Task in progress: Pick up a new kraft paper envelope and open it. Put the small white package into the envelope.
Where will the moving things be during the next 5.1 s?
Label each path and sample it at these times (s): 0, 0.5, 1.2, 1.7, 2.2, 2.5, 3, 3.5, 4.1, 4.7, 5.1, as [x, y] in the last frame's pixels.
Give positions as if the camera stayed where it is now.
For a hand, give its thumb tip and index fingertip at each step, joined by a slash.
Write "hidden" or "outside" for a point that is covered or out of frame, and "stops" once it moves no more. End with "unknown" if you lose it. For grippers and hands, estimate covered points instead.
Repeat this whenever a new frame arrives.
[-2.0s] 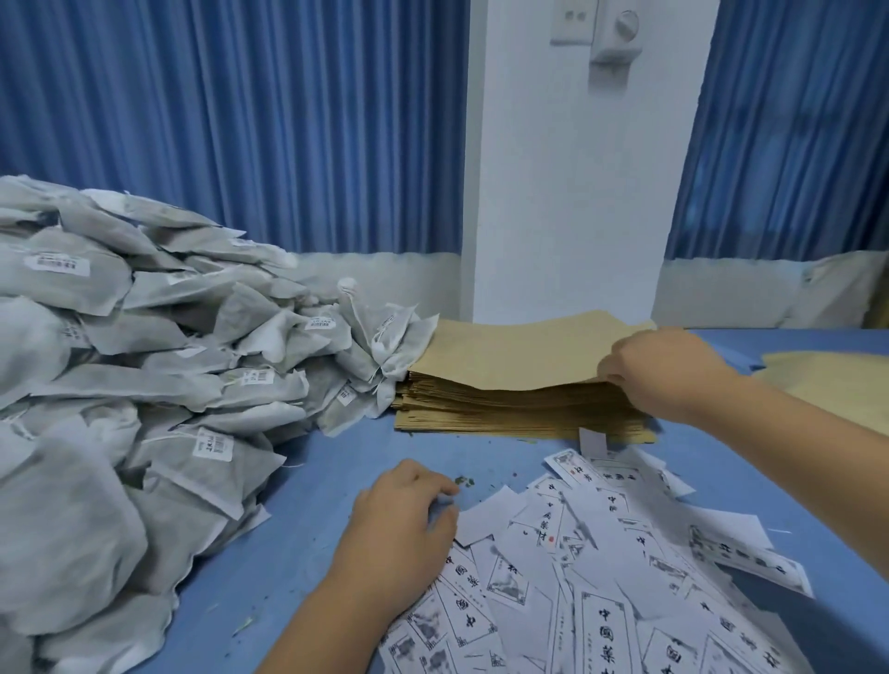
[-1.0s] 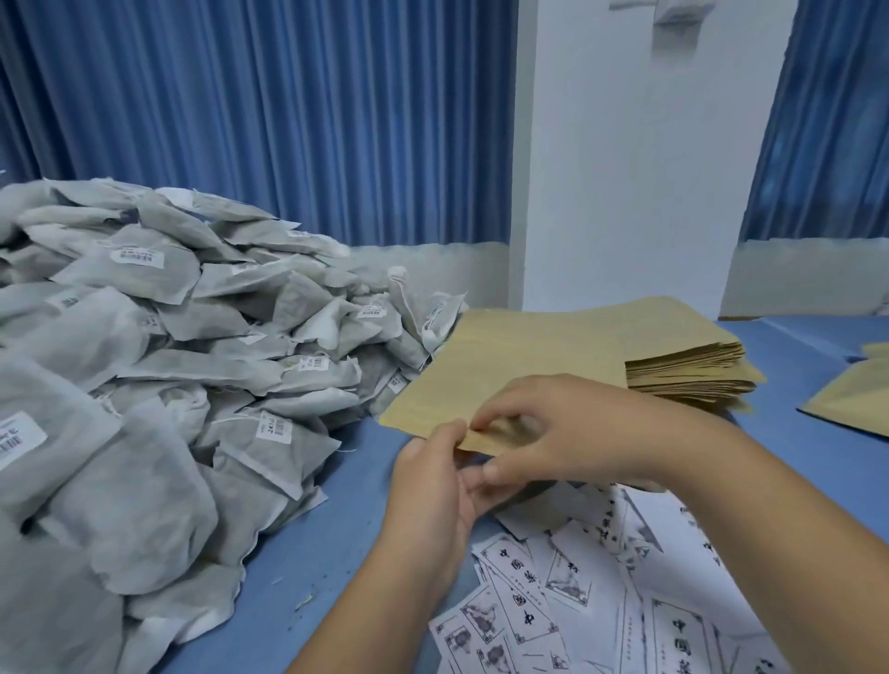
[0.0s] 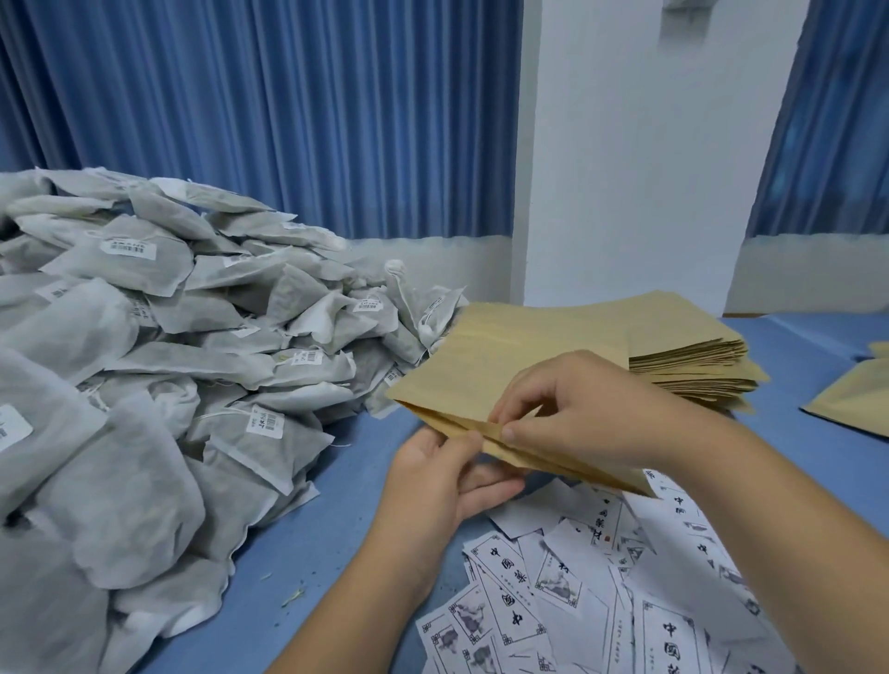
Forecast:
kraft paper envelope: [525, 368] [518, 359] [519, 376] [491, 394] [527, 357] [543, 338] [556, 337] [556, 333] [563, 340] [591, 374] [583, 388]
white herbal sachet: [233, 268] [233, 268] [233, 268] [233, 268] [233, 268] [242, 253] [259, 266] [272, 261] [398, 273] [532, 366] [551, 374]
left hand: [487, 432]/[497, 423] [480, 421]/[492, 405] [441, 453]/[463, 445] [430, 477]/[428, 442] [365, 330]/[364, 305] [302, 290]/[281, 232] [288, 292]/[272, 276] [299, 275]/[282, 275] [361, 288]/[361, 247] [464, 390]/[493, 335] [551, 398]/[551, 328]
right hand: [501, 431]/[495, 440] [474, 405]/[478, 418] [451, 436]/[444, 429] [509, 370]/[484, 364] [556, 344]/[533, 357] [562, 349]/[541, 360] [564, 353]/[543, 361] [566, 346]/[540, 349] [582, 341]/[534, 327] [590, 336]/[552, 341] [565, 357]/[531, 357]

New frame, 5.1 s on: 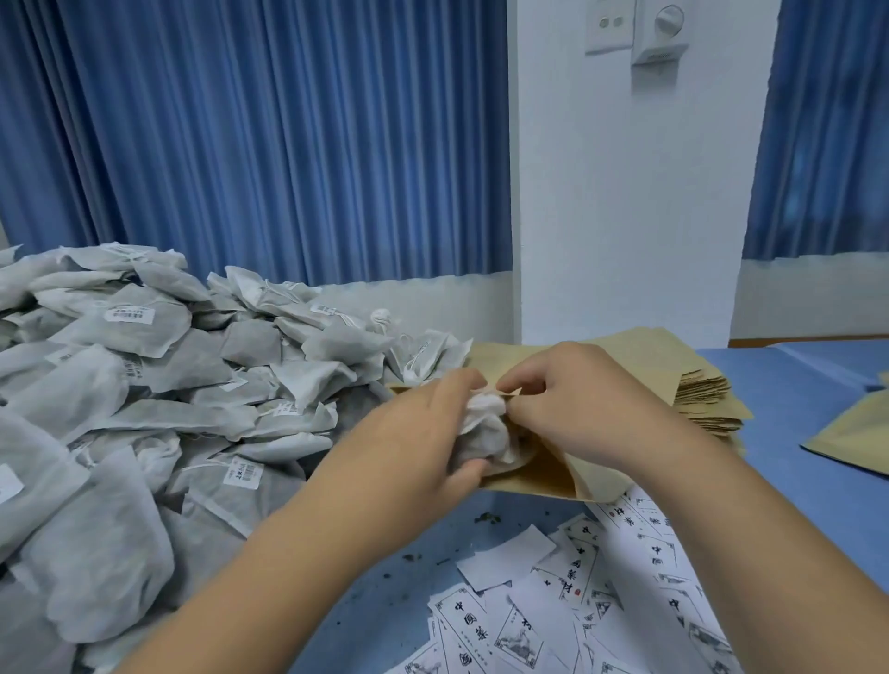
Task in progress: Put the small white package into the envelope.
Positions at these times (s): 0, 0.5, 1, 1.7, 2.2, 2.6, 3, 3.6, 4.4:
kraft paper envelope: [535, 438] [549, 434] [531, 399] [538, 404] [515, 385] [496, 379] [490, 386] [491, 412] [497, 381]
white herbal sachet: [486, 429] [534, 469] [546, 441] [533, 423] [508, 385] [513, 421] [500, 421] [497, 415] hidden
white herbal sachet: [313, 379] [313, 379] [313, 379] [313, 379] [313, 379] [313, 379] [313, 379] [333, 379] [484, 454]
left hand: [496, 450]/[495, 382] [491, 467]/[517, 476] [522, 462]/[527, 452] [469, 433]/[493, 417] [500, 510]/[501, 433] [513, 485]/[508, 419] [503, 461]/[475, 427] [349, 372]/[352, 336] [431, 476]/[466, 434]
right hand: [517, 407]/[484, 408] [526, 405]/[498, 403] [527, 380]/[512, 392] [528, 356]/[518, 378] [539, 335]/[546, 373] [517, 347]/[514, 366] [517, 350]/[509, 366] [515, 357]/[511, 380] [514, 381]/[508, 395]

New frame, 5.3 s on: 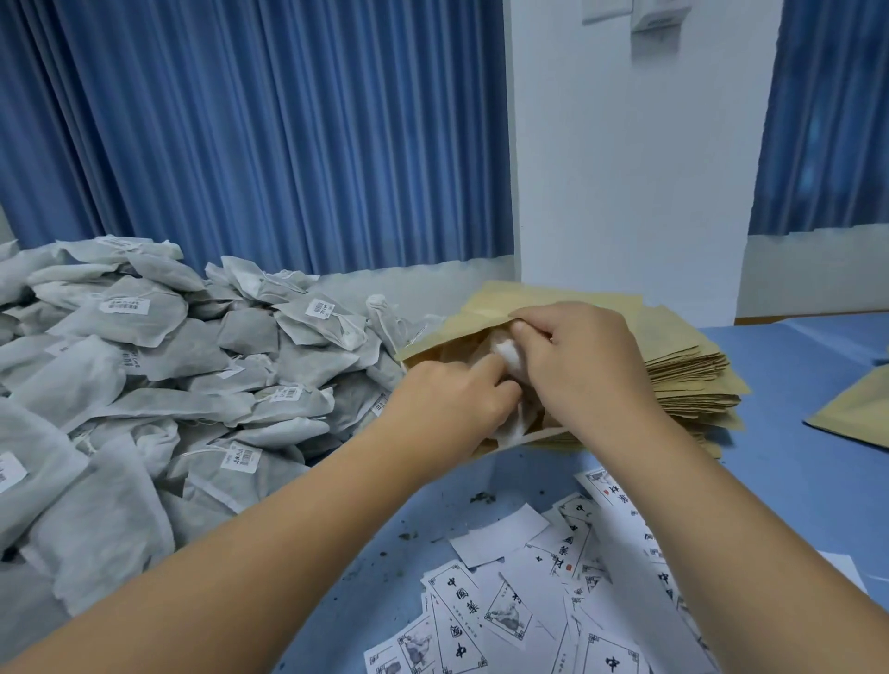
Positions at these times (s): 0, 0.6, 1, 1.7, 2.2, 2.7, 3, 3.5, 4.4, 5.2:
kraft paper envelope: [514, 333] [515, 346] [543, 321] [492, 332] [479, 373] [465, 387] [465, 388] [493, 386] [497, 382] [558, 362]
white herbal sachet: [510, 382] [526, 353] [524, 337] [503, 332] [492, 378] [487, 380] [491, 380] [500, 379] [506, 361] hidden
white herbal sachet: [282, 432] [282, 432] [282, 432] [282, 432] [282, 432] [288, 442] [302, 431] [390, 402] [509, 410] [512, 395]
left hand: [461, 414]/[471, 412] [529, 464]/[534, 381] [486, 427]/[512, 375] [486, 408]/[502, 387] [453, 424]/[461, 418] [277, 479]/[275, 451] [321, 436]/[315, 433] [402, 403]/[379, 399] [452, 355]/[433, 320] [503, 365]/[536, 350]
right hand: [520, 321]/[529, 354] [564, 300]/[559, 329] [552, 286]/[542, 309] [529, 297]/[523, 313] [514, 370]/[487, 325] [533, 376]/[481, 336] [541, 375]/[487, 345] [546, 370]/[484, 334] [557, 354]/[502, 317] [572, 432]/[563, 438]

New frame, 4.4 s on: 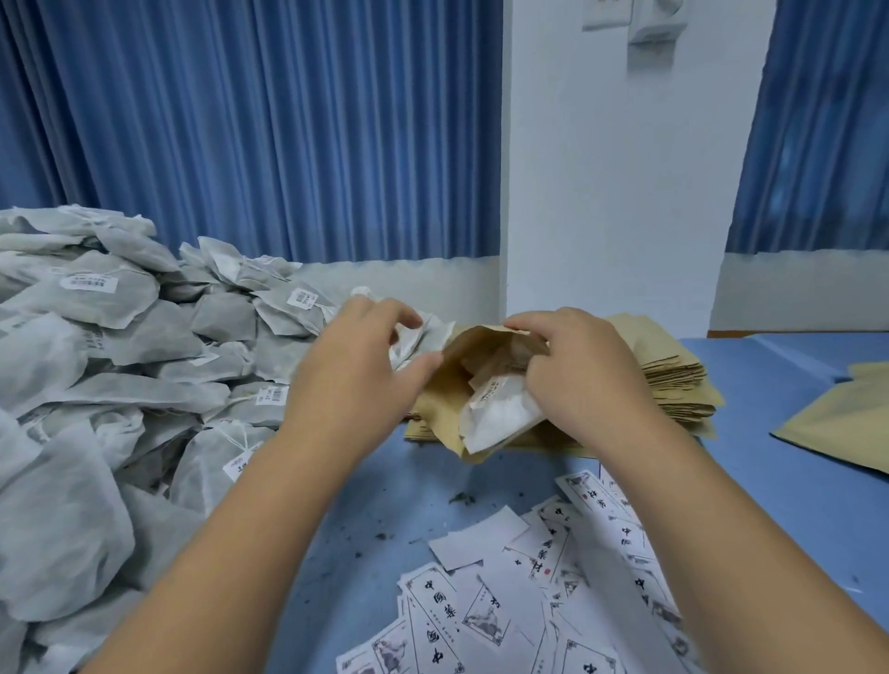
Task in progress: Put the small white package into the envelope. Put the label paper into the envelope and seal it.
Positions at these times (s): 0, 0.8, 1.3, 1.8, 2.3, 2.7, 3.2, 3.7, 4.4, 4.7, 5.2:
kraft paper envelope: [486, 382] [550, 365] [566, 362] [579, 362] [550, 358] [572, 379] [579, 410] [587, 405] [581, 380] [571, 377] [604, 400]
white herbal sachet: [500, 411] [516, 397] [555, 400] [550, 390] [547, 389] [545, 388] [555, 402] [564, 400] [570, 398] [572, 398] [581, 422]
printed paper label: hidden hidden hidden hidden hidden hidden [604, 578] [607, 464] [588, 447] [582, 442] [586, 458]
left hand: [442, 353]/[425, 316] [494, 365]/[528, 352] [533, 377]/[557, 362] [531, 364]/[551, 326] [528, 361]/[563, 345] [493, 360]/[521, 337] [505, 375]/[538, 355] [520, 382]/[547, 356] [551, 390]/[578, 366] [548, 389]/[564, 363] [549, 402]/[576, 366]
right hand: [548, 357]/[495, 317] [561, 436]/[554, 442] [593, 421]/[589, 413] [561, 387]/[566, 390] [551, 384]/[544, 396] [572, 461]/[533, 449] [620, 583]/[558, 518] [663, 492]/[633, 468] [587, 427]/[579, 423] [588, 450]/[571, 441] [638, 529]/[601, 515]

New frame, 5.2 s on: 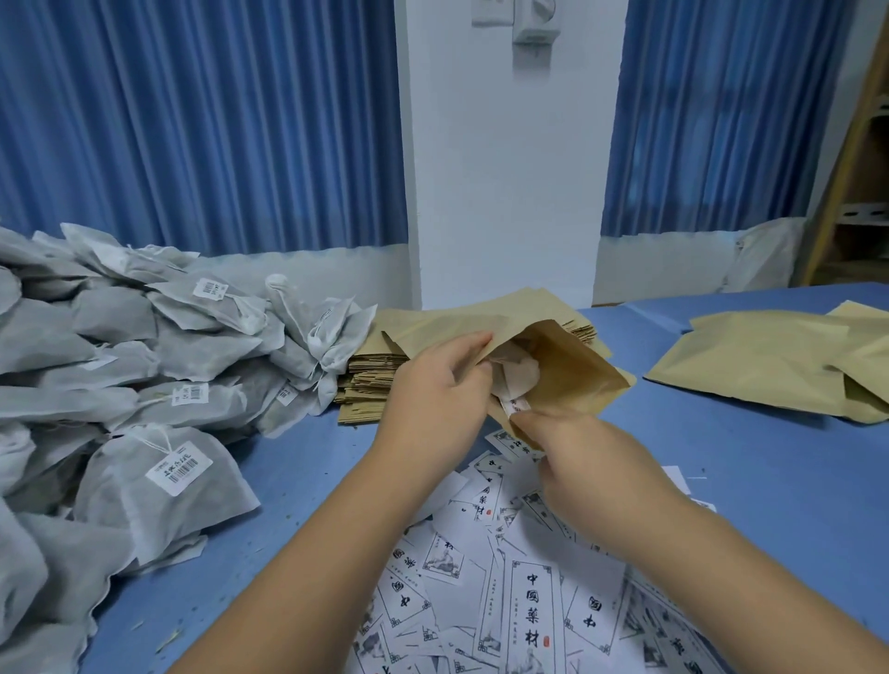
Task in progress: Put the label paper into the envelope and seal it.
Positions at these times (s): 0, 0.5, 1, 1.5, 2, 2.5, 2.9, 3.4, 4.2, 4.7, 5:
kraft paper envelope: [528, 354] [524, 341] [524, 339] [511, 335] [536, 325] [486, 320] [469, 411] [402, 586] [392, 568] stops
white herbal sachet: [514, 372] [522, 351] [507, 350] [493, 349] [484, 336] [475, 321] [459, 406] [416, 667] hidden hidden hidden
printed paper label: [515, 407] [512, 392] [500, 393] [488, 393] hidden hidden hidden hidden hidden hidden hidden
left hand: [483, 362]/[503, 328] [484, 351]/[512, 319] [481, 354]/[512, 329] [460, 344]/[499, 333] [483, 329]/[532, 307] [427, 295]/[477, 288] [327, 429]/[370, 361] outside outside/[427, 661] outside outside
right hand: [561, 458]/[531, 452] [515, 395]/[507, 402] [519, 399]/[511, 419] [510, 391]/[488, 417] [494, 389]/[495, 407] [506, 356]/[498, 361] [570, 449]/[577, 474] [509, 642]/[524, 663] outside/[491, 657] [551, 655]/[552, 646] [590, 624]/[567, 629]

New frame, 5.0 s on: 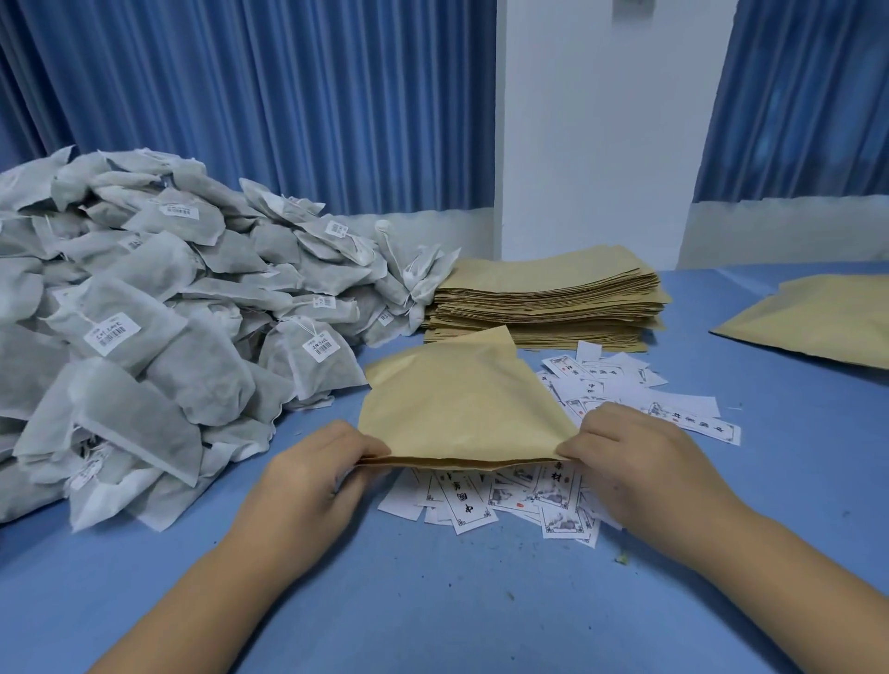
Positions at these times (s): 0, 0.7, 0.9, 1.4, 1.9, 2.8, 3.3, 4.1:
kraft paper envelope: [458, 403] [464, 404] [466, 403] [473, 394] [472, 397] [525, 400] outside outside
left hand: [383, 463]/[389, 460] [389, 496]/[384, 483] [401, 496]/[401, 475] [462, 489]/[461, 475] [457, 463]/[457, 463] [442, 433]/[455, 418] [768, 390]/[760, 390] outside
right hand: [597, 471]/[576, 462] [565, 478]/[551, 472] [558, 468]/[538, 477] [552, 456]/[540, 469] [547, 462]/[534, 460] [609, 471]/[573, 446] outside outside

